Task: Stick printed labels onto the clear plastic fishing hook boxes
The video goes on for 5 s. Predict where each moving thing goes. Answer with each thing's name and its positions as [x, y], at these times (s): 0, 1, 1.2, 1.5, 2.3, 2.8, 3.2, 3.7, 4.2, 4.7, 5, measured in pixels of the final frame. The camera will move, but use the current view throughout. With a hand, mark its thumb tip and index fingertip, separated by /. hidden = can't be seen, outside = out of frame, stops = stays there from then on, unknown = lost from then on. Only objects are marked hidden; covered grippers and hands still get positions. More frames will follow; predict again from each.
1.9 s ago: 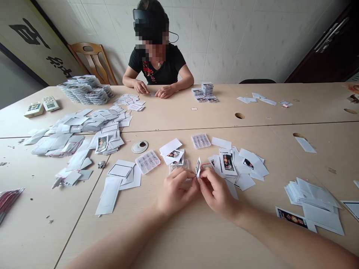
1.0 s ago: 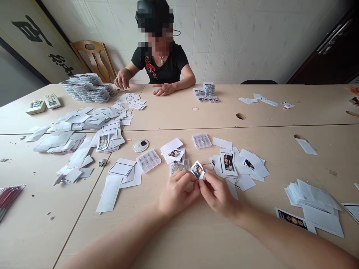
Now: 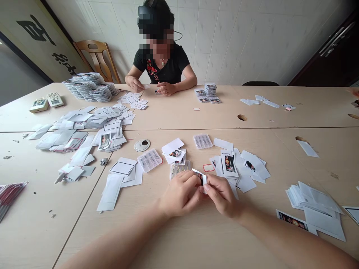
left hand: [200, 189]/[198, 193] [199, 189]/[196, 195] [199, 188]/[196, 195] [199, 187]/[197, 192] [197, 185]/[195, 190] [196, 185]/[194, 190] stops

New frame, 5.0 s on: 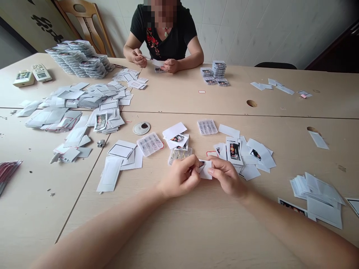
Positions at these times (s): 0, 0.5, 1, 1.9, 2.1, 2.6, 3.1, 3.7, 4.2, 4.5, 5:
black printed label: [202, 164] [202, 164] [200, 164] [202, 160] [201, 165] [201, 166] [202, 165] [199, 154] [196, 154] [193, 151] [192, 148]
white label backing paper: [206, 170] [206, 169] [205, 169] [206, 167] [206, 169] [207, 170] [207, 169] [205, 161] [206, 158] [207, 155] [210, 154]
left hand: [196, 173]/[194, 174] [195, 172]/[193, 174] [195, 165]/[193, 172] [200, 167]/[193, 175] [203, 171]/[194, 177] [200, 171]/[194, 174] [201, 171]/[197, 174] [198, 159]/[196, 165] [195, 153]/[192, 160] [192, 149]/[188, 157] [187, 148]/[185, 155]
right hand: [208, 169]/[217, 180] [208, 169]/[216, 179] [209, 167]/[209, 178] [207, 170]/[206, 179] [207, 171]/[206, 180] [207, 170]/[208, 176] [204, 169]/[208, 175] [208, 160]/[211, 172] [211, 158]/[211, 168] [211, 156]/[207, 163] [209, 161]/[206, 168]

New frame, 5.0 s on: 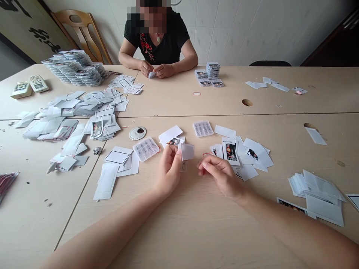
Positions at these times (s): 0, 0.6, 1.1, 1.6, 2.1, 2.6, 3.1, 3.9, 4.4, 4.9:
black printed label: [187, 152] [187, 153] [181, 150] [178, 148] [176, 148] [181, 150] [184, 153] stops
white label backing paper: [205, 157] [200, 159] [199, 159] [197, 160] [207, 143] [220, 137] [216, 137] [207, 141] [215, 140] [219, 141]
left hand: [182, 151]/[180, 159] [185, 156]/[187, 160] [175, 147]/[174, 153] [170, 146]/[170, 150] [170, 147]/[170, 151] [175, 149]/[174, 155] [179, 151]/[179, 160] [181, 152]/[181, 161] stops
right hand: [204, 164]/[202, 171] [201, 164]/[193, 158] [200, 165]/[195, 169] [199, 166]/[194, 171] [210, 152]/[205, 159] [210, 154]/[214, 138] [216, 150]/[216, 145] [212, 161]/[204, 150] [213, 167]/[216, 137] [213, 162]/[217, 141]

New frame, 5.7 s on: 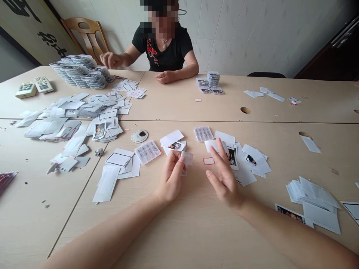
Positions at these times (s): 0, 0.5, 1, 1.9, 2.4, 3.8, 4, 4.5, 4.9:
black printed label: [187, 158] [187, 158] [188, 162] [201, 152] [203, 161] [210, 199] [208, 196] [207, 189] [206, 194]
white label backing paper: [212, 146] [228, 140] [225, 143] stops
clear plastic box of gold hooks: [182, 170] [182, 170] [182, 170] [186, 176] [188, 176] [193, 180] stops
left hand: [182, 157]/[183, 165] [183, 157]/[183, 166] [188, 165]/[190, 164] [205, 208]/[209, 179] [205, 203]/[211, 179] [204, 198]/[198, 198] [203, 197]/[197, 198] [200, 196]/[195, 201] [201, 200]/[196, 203]
right hand: [210, 171]/[209, 150] [229, 150]/[255, 127] [202, 186]/[196, 157] [212, 160]/[205, 156] [207, 163]/[209, 161] [217, 207]/[209, 199] [215, 204]/[206, 197] [213, 193]/[210, 188] [212, 193]/[211, 193]

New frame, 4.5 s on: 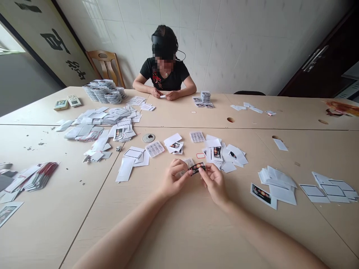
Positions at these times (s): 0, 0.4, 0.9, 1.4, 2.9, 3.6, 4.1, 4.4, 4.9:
black printed label: [197, 168] [196, 172] [198, 172] [198, 175] [196, 178] [197, 181] [197, 179] [201, 185] [205, 198]
clear plastic box of gold hooks: [188, 166] [188, 166] [188, 166] [188, 166] [188, 166] [188, 166] [190, 170] [197, 190] [200, 191]
left hand: [192, 171]/[188, 177] [192, 173]/[189, 177] [192, 172]/[189, 177] [191, 178]/[190, 180] [187, 179]/[188, 181] [187, 179]/[187, 183] [189, 178]/[188, 184] [195, 185]/[190, 195] [196, 200]/[193, 209]
right hand: [200, 170]/[200, 169] [200, 171]/[201, 174] [204, 173]/[203, 176] [203, 178]/[203, 181] unknown

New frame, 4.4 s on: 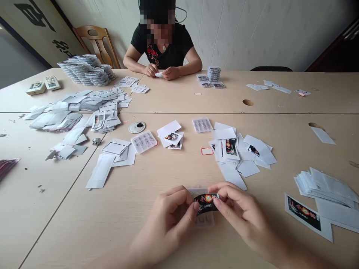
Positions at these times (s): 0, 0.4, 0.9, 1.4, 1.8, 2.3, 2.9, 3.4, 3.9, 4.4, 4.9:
black printed label: [206, 203] [213, 227] [208, 225] [211, 219] [203, 212] [205, 212] stops
clear plastic box of gold hooks: [200, 208] [204, 211] [204, 218] [206, 225] [205, 224] [205, 219] stops
left hand: [197, 204]/[188, 220] [197, 232]/[192, 249] [195, 233]/[190, 249] [199, 227]/[190, 242] [193, 212]/[181, 229] [196, 216]/[186, 232] [198, 211]/[188, 226] [197, 210]/[189, 226] stops
right hand: [216, 200]/[218, 210] [226, 225]/[238, 243] [219, 220]/[226, 233] [221, 216]/[228, 227] [215, 207]/[231, 220] [215, 211]/[229, 223] [216, 206]/[227, 220] stops

